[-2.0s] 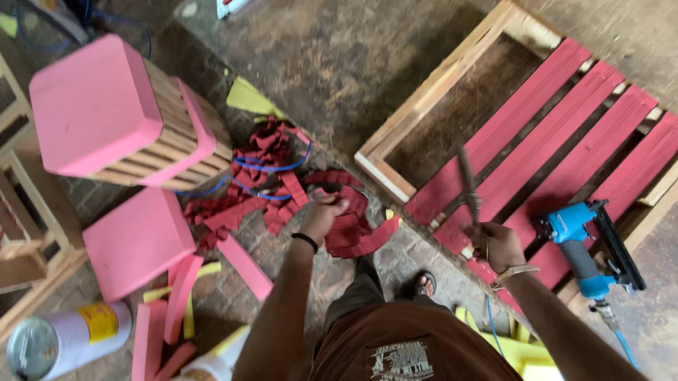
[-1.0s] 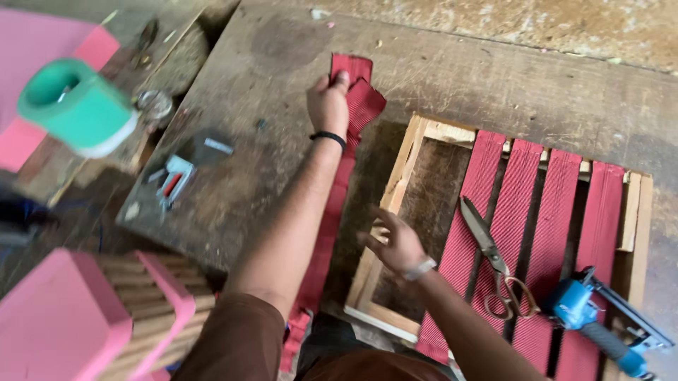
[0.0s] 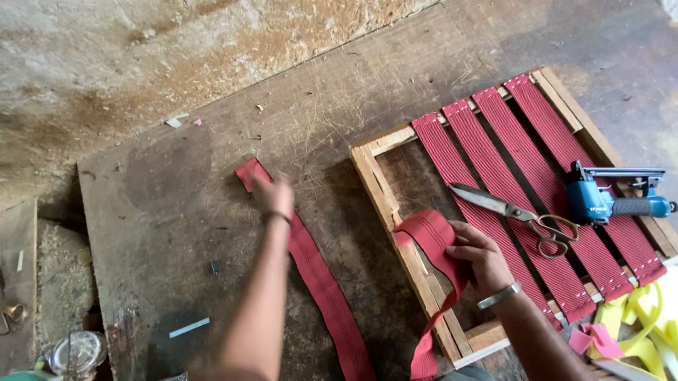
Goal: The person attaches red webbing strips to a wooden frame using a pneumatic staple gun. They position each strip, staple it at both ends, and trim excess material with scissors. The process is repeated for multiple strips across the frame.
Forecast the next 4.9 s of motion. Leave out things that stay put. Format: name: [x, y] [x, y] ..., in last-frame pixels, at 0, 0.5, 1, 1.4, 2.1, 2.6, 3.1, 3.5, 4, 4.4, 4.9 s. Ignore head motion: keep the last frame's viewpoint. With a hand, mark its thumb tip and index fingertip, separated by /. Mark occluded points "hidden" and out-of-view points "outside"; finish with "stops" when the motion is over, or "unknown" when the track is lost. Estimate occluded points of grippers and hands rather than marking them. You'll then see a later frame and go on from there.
blue pneumatic staple gun: [609, 198] [609, 198] [609, 198] [609, 198] [609, 198] [609, 198] [609, 198] [627, 186] [524, 139] [445, 118] [438, 114]
red webbing strip with folded end: [318, 277] [307, 209] stops
red webbing strip: [445, 254] [445, 275] [510, 262] [505, 265] [459, 227] [440, 208] [441, 209] [446, 224] [445, 219] [443, 209] [445, 208]
left hand: [288, 174]/[269, 174] [432, 201]/[426, 185] [480, 212]/[480, 193] [479, 202]/[482, 190] [429, 136]/[427, 132] [398, 115]/[395, 116] stops
right hand: [450, 246]/[444, 222] [487, 330]/[465, 308] [558, 283]/[557, 258] [499, 194]/[507, 188] [441, 130]/[443, 122] [409, 112]/[416, 111] [508, 138]/[500, 127] [639, 200]/[638, 159] [518, 144]/[528, 145] [438, 116]/[444, 121] [429, 116]/[438, 122]

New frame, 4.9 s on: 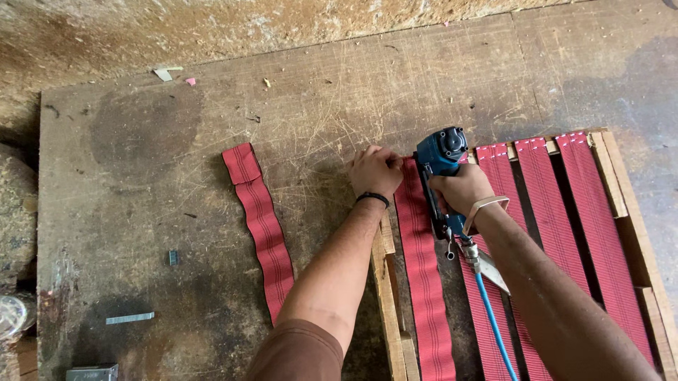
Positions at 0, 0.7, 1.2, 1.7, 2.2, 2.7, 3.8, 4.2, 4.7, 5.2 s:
blue pneumatic staple gun: [443, 175] [429, 176] [442, 180] [458, 181] [539, 236] [591, 323] [597, 349] [597, 349] [597, 349] [596, 327]
red webbing strip: [424, 273] [431, 280] [431, 280] [431, 280] [431, 280] [431, 280] [454, 343] [449, 338] [430, 284] [425, 276]
left hand: [395, 163]/[395, 163] [367, 155]/[369, 143] [367, 158]/[368, 145] [368, 158]/[369, 146] [378, 159]/[373, 148] [450, 301]/[419, 277] outside outside outside outside
right hand: [431, 182]/[438, 191] [416, 182]/[427, 197] [428, 188]/[439, 202] [444, 187]/[453, 199] [524, 259]/[552, 221] [582, 367]/[602, 342] outside outside outside/[510, 380] [576, 356]/[613, 321]

